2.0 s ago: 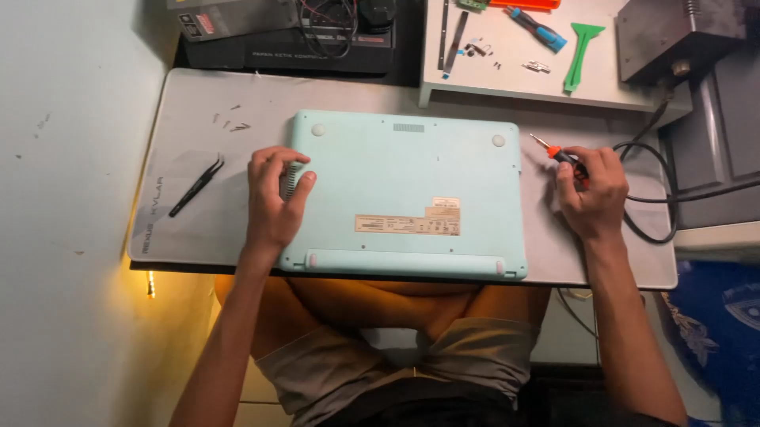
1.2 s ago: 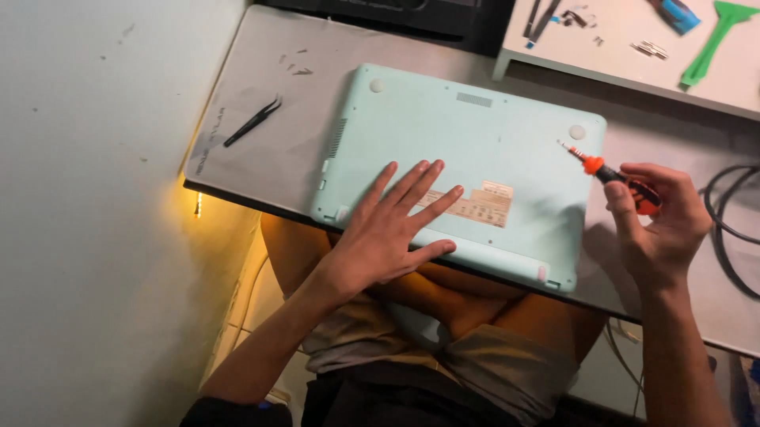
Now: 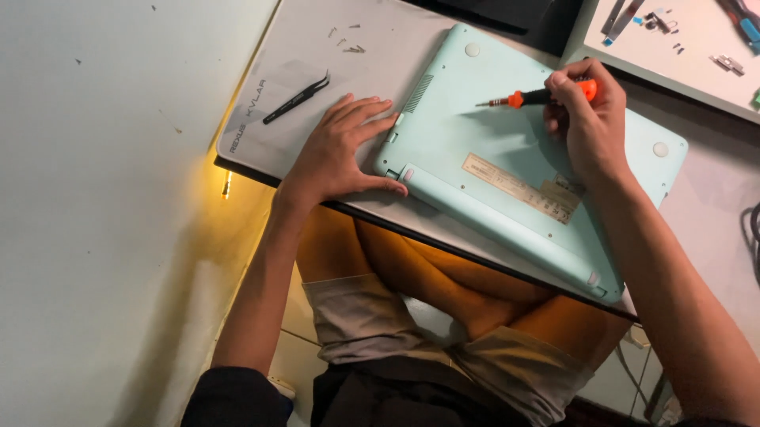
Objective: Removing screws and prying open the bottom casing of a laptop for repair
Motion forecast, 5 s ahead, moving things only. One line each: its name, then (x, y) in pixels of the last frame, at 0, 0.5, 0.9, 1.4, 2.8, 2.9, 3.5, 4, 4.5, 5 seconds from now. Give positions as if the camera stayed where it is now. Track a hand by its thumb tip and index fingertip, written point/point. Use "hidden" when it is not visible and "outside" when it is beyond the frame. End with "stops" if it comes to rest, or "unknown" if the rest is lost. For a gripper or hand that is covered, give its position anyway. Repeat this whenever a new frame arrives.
mint green laptop: (531, 164) (533, 172) (521, 181) (515, 183) (519, 178) (517, 182) (474, 209) (482, 222) (504, 209) (481, 191)
orange and black screwdriver: (538, 96) (531, 120) (675, 110) outside (620, 101) (616, 99) (577, 253) (547, 181) (583, 170) (608, 171)
left hand: (406, 194)/(396, 119) (431, 213)/(425, 134) (448, 244)/(411, 169) (549, 173)/(573, 110) (500, 157)/(510, 73) (486, 172)/(498, 83) (450, 257)/(430, 158) (412, 304)/(388, 265) (497, 212)/(486, 208) (475, 143)/(500, 50)
right hand: (556, 79)/(558, 86) (546, 99)/(545, 106) (702, 96)/(697, 97) outside (605, 105)/(622, 92) (610, 107)/(625, 90) (526, 233)/(591, 196) (505, 192)/(535, 140) (537, 175)/(586, 121) (574, 157)/(606, 144)

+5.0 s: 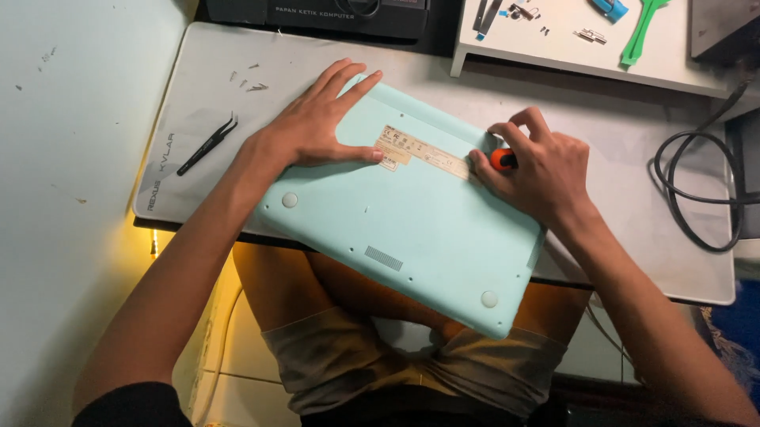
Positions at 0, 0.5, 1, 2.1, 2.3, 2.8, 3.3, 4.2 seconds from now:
mint green laptop: (404, 204) (419, 181) (429, 174) (429, 184) (425, 186) (415, 188) stops
orange and black screwdriver: (506, 159) (717, 60) (621, 64) (610, 82) (586, 90) (577, 103) (564, 104) (560, 112)
left hand: (378, 164)/(376, 73) (411, 117)/(347, 77) (504, 127)/(517, 94) (508, 117)/(518, 105) (533, 148)/(531, 115) (544, 165)/(538, 117) (542, 167)/(526, 119) (543, 166)/(526, 125)
right hand: (472, 153)/(498, 134) (701, 53)/(722, 26) (622, 52)/(637, 26) (604, 72)/(625, 50) (574, 93)/(597, 91) (578, 98)/(605, 90) (576, 100)/(588, 105) (572, 106)/(594, 108)

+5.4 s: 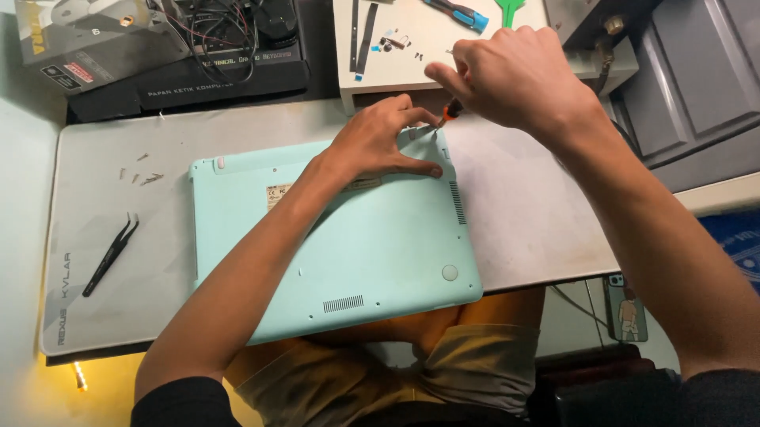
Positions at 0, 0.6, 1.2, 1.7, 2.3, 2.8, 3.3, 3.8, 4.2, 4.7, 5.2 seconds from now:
left hand: (437, 177)/(434, 129) (434, 187)/(430, 137) (433, 171)/(430, 136) (409, 129)/(429, 131) (398, 121)/(428, 124) (404, 131)/(429, 123) (394, 127)/(429, 124) (396, 125)/(429, 126) (397, 127)/(428, 127) (401, 124)/(429, 128) (422, 149)/(432, 133)
right hand: (432, 65)/(481, 83) (442, 106)/(452, 77) (450, 108)/(459, 82) (425, 111)/(468, 80) (448, 115)/(441, 75) (428, 99)/(458, 77) (453, 113)/(451, 82) (446, 84)/(464, 80) (455, 113)/(457, 88) (437, 96)/(465, 97) (450, 87)/(460, 71)

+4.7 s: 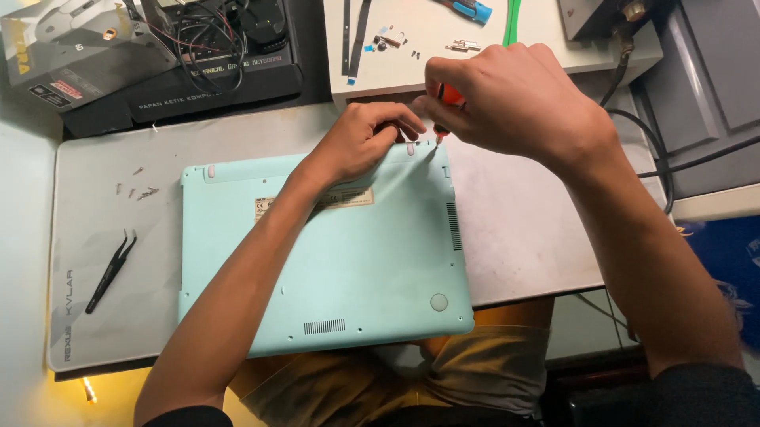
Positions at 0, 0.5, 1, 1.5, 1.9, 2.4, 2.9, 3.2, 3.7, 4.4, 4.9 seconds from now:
orange and black screwdriver: (446, 109) (451, 96) (359, 96) (349, 120) (377, 97) (377, 141) (372, 144) (371, 142) (373, 145) (370, 149) (376, 156)
small metal screw: hidden (427, 138) (283, 137) (213, 177) (169, 203) stops
left hand: (392, 127)/(423, 130) (415, 153)/(426, 135) (285, 150)/(301, 167) (133, 196)/(128, 174) (280, 192)/(273, 155) (355, 242)/(365, 165) stops
right hand: (428, 97)/(458, 96) (441, 87)/(452, 69) (363, 83)/(367, 60) (350, 114)/(359, 92) (378, 94)/(386, 70) (367, 126)/(379, 124) (362, 130)/(373, 123) (364, 127)/(375, 121) (361, 135)/(373, 122) (359, 143)/(372, 130) (362, 158)/(385, 142)

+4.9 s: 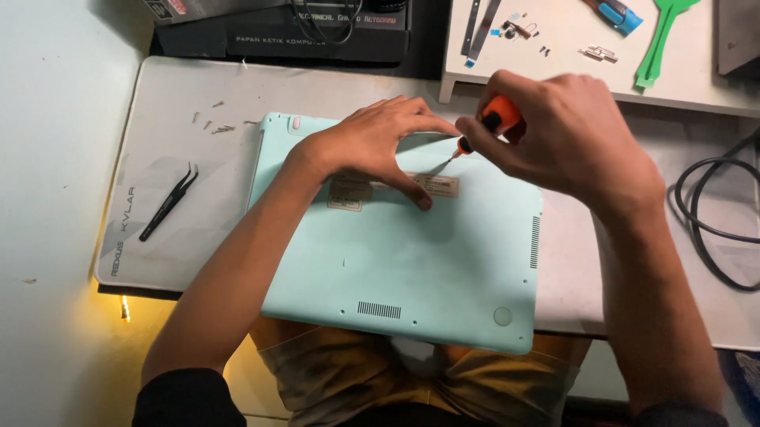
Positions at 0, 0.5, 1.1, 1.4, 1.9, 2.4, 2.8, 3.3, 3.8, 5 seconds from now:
orange and black screwdriver: (484, 127) (486, 128) (487, 128) (487, 135) (488, 130) (491, 125) (471, 113) (487, 108) (483, 113) (509, 109)
small metal screw: (451, 159) (462, 154) (461, 153) (459, 149) (458, 142) (459, 140) (453, 144) (460, 145) (459, 151) (477, 148)
left hand: (422, 213)/(454, 135) (429, 203)/(453, 129) (396, 127)/(422, 100) (233, 83)/(240, 76) (200, 275)/(210, 261) (191, 412)/(215, 379) (334, 100)/(329, 103) (365, 96)/(350, 101) (349, 90)/(346, 93) (370, 109)/(371, 105)
right hand: (468, 125)/(500, 114) (482, 135)/(512, 123) (468, 91)/(506, 102) (484, 107)/(515, 117) (497, 97)/(519, 115) (487, 99)/(512, 104) (463, 112)/(488, 90) (489, 98)/(504, 85) (453, 102)/(517, 91) (508, 97)/(517, 73)

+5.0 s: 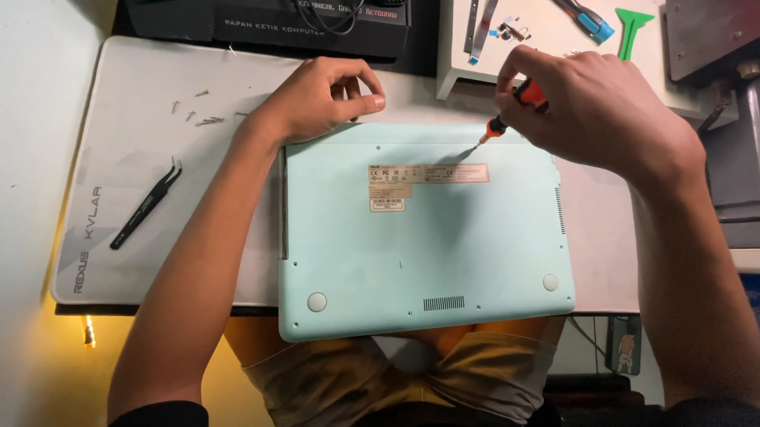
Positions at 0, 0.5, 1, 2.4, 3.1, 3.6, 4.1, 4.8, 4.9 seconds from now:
orange and black screwdriver: (511, 111) (509, 106) (509, 105) (404, 62) (404, 111) (379, 111) (398, 123) (397, 105) (393, 106)
small metal screw: (475, 147) (477, 148) (475, 146) (340, 87) hidden hidden hidden hidden hidden
left hand: (379, 108)/(378, 105) (347, 63)/(351, 70) (347, 64)/(353, 74) (334, 100)/(332, 102) (224, 110)/(224, 108) (314, 109)/(303, 108) (329, 116)/(333, 120) (324, 112)/(324, 119) (324, 114)/(326, 120)
right hand: (512, 101)/(518, 80) (481, 124)/(521, 78) (514, 126)/(512, 79) (407, 49)/(415, 43) (402, 100)/(410, 96) (374, 103)/(383, 99) (396, 89)/(454, 110) (378, 94)/(405, 72) (392, 113)/(388, 86)

